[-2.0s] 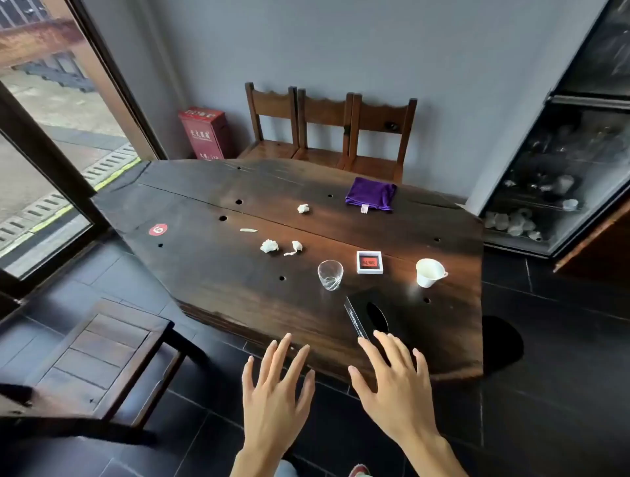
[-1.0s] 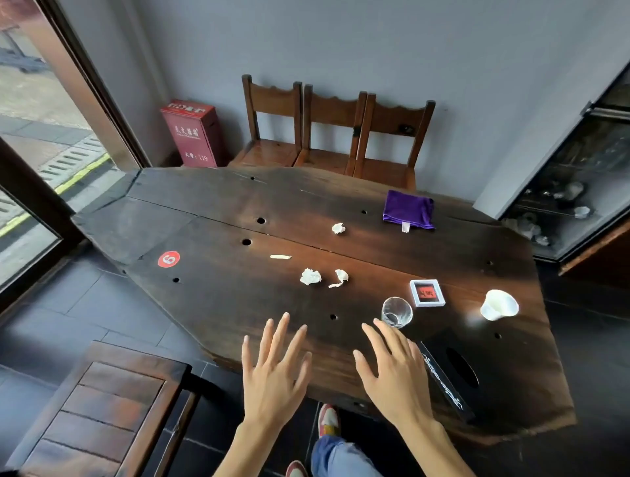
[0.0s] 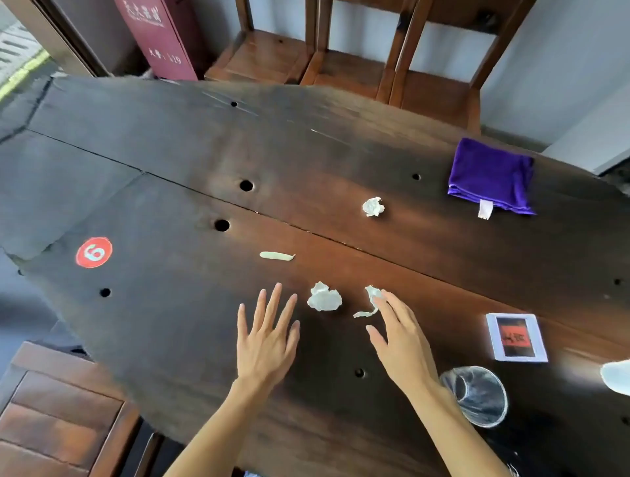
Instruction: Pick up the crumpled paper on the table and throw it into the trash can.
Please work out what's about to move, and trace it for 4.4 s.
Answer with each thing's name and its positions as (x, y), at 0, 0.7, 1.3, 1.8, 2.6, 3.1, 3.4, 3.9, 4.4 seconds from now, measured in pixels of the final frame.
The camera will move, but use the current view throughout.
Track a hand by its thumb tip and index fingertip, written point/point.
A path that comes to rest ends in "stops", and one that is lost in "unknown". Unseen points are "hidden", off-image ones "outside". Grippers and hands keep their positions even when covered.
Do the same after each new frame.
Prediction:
large crumpled white paper: (324, 298) (324, 298) (316, 297) (320, 281) hidden hidden hidden hidden hidden
crumpled white paper ball: (373, 207) (373, 207) (373, 207) (373, 207) (373, 207) (373, 206) (367, 248) (378, 307) (390, 330)
left hand: (294, 324)/(291, 296) (293, 310)/(290, 286) (292, 310)/(289, 288) (291, 311)/(290, 288) (289, 313)/(289, 291) (288, 313)/(289, 289) (289, 311)/(289, 289) (287, 305)/(290, 286) (316, 294)/(326, 288)
right hand: (371, 331)/(376, 302) (363, 315)/(371, 295) (323, 314)/(322, 294) (326, 288)/(326, 277) (359, 213)/(374, 197) (371, 209)/(369, 203) (362, 247)/(362, 239) (372, 309)/(375, 293) (387, 332)/(390, 306)

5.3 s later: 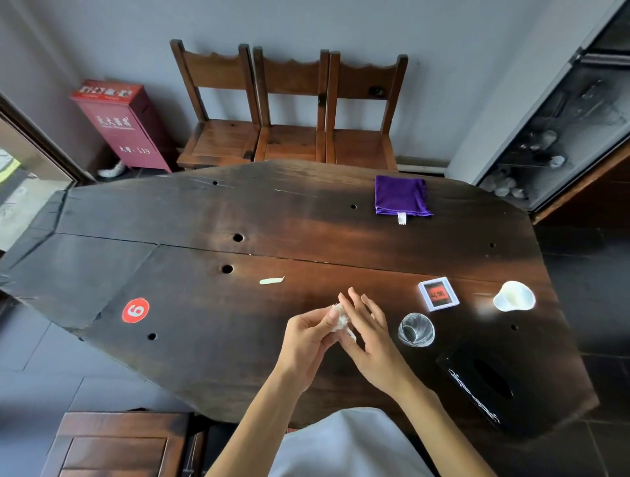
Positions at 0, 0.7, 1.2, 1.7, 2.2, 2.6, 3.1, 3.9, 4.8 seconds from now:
crumpled white paper ball: (341, 319) (345, 325) (445, 383) outside outside outside outside outside (550, 303)
left hand: (338, 308)/(351, 312) (354, 334)/(351, 311) (441, 393)/(447, 375) outside outside outside outside (625, 297)/(615, 289) (539, 311)/(532, 304)
right hand: (338, 330)/(339, 295) (404, 360)/(433, 329) (535, 466)/(574, 441) outside outside outside outside outside (567, 313)/(567, 301)

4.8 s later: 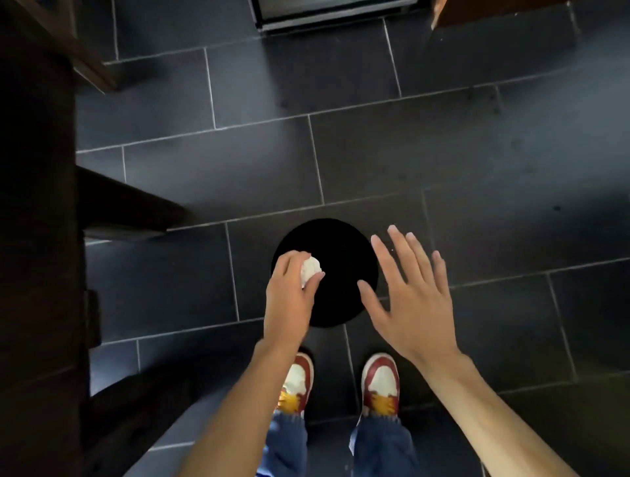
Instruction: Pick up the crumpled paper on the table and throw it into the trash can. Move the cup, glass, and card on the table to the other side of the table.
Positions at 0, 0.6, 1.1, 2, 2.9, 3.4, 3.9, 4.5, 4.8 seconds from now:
left hand: (318, 276)/(309, 259) (313, 269)/(304, 254) (308, 270)/(299, 219) unknown
right hand: (366, 283)/(380, 240) (377, 275)/(397, 231) (420, 280)/(458, 197) unknown

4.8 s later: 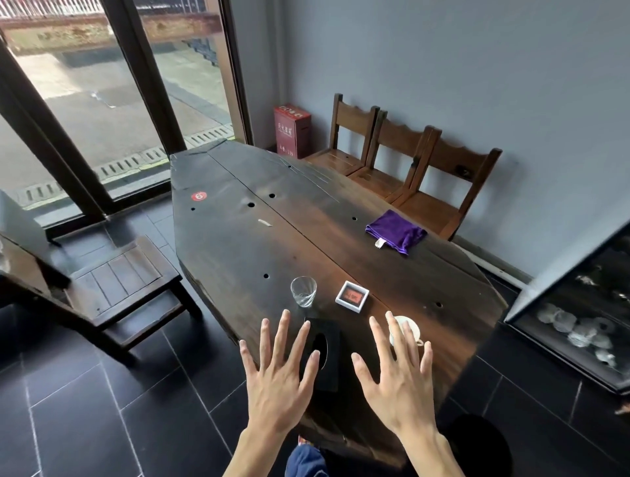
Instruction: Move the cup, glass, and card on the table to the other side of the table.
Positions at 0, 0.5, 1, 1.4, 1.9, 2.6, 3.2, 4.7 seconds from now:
white cup: (406, 331) (406, 331) (406, 331) (406, 331) (406, 331) (406, 331) (404, 330) (423, 279)
left hand: (315, 358)/(305, 321) (300, 288)/(295, 267) (295, 266)/(296, 254) (312, 254)/(320, 244) (330, 273)/(338, 265) (328, 276)/(336, 268) stops
right hand: (359, 357)/(375, 319) (342, 290)/(359, 274) (341, 269)/(361, 263) (347, 274)/(367, 271) (356, 292)/(377, 288) (381, 313)/(411, 311) (381, 333)/(416, 327) (406, 282)/(436, 276)

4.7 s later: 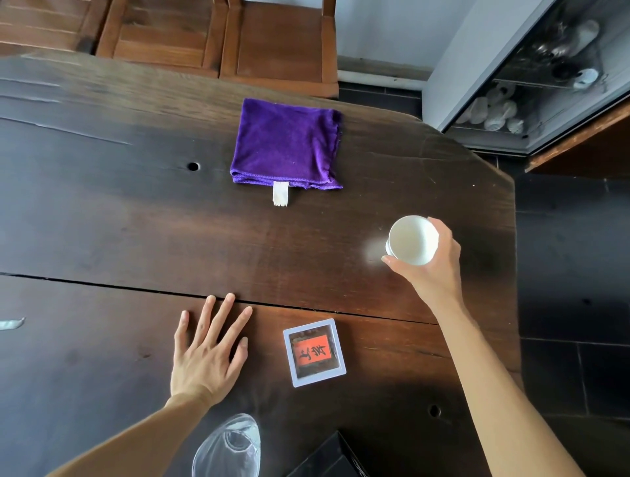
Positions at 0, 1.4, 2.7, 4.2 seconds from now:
clear drinking glass: (228, 449) (228, 449) (248, 442) (425, 368)
right hand: (383, 260)/(426, 218) (307, 414)/(337, 328) outside/(252, 406) (399, 391)/(443, 354)

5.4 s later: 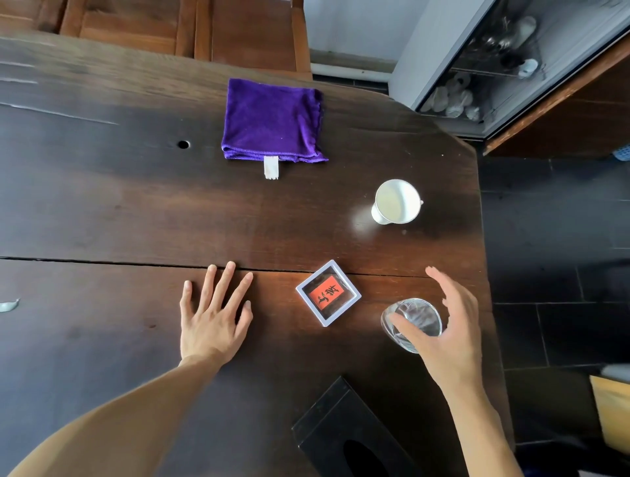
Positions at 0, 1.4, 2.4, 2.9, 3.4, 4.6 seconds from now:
red card in white square frame: (328, 293) (310, 288) (286, 205) (285, 205) (279, 199) (277, 204)
right hand: (388, 318)/(424, 272) (307, 316)/(318, 259) (281, 233)/(298, 183) (282, 229)/(303, 184) (275, 223)/(299, 179) (301, 263)/(314, 246)

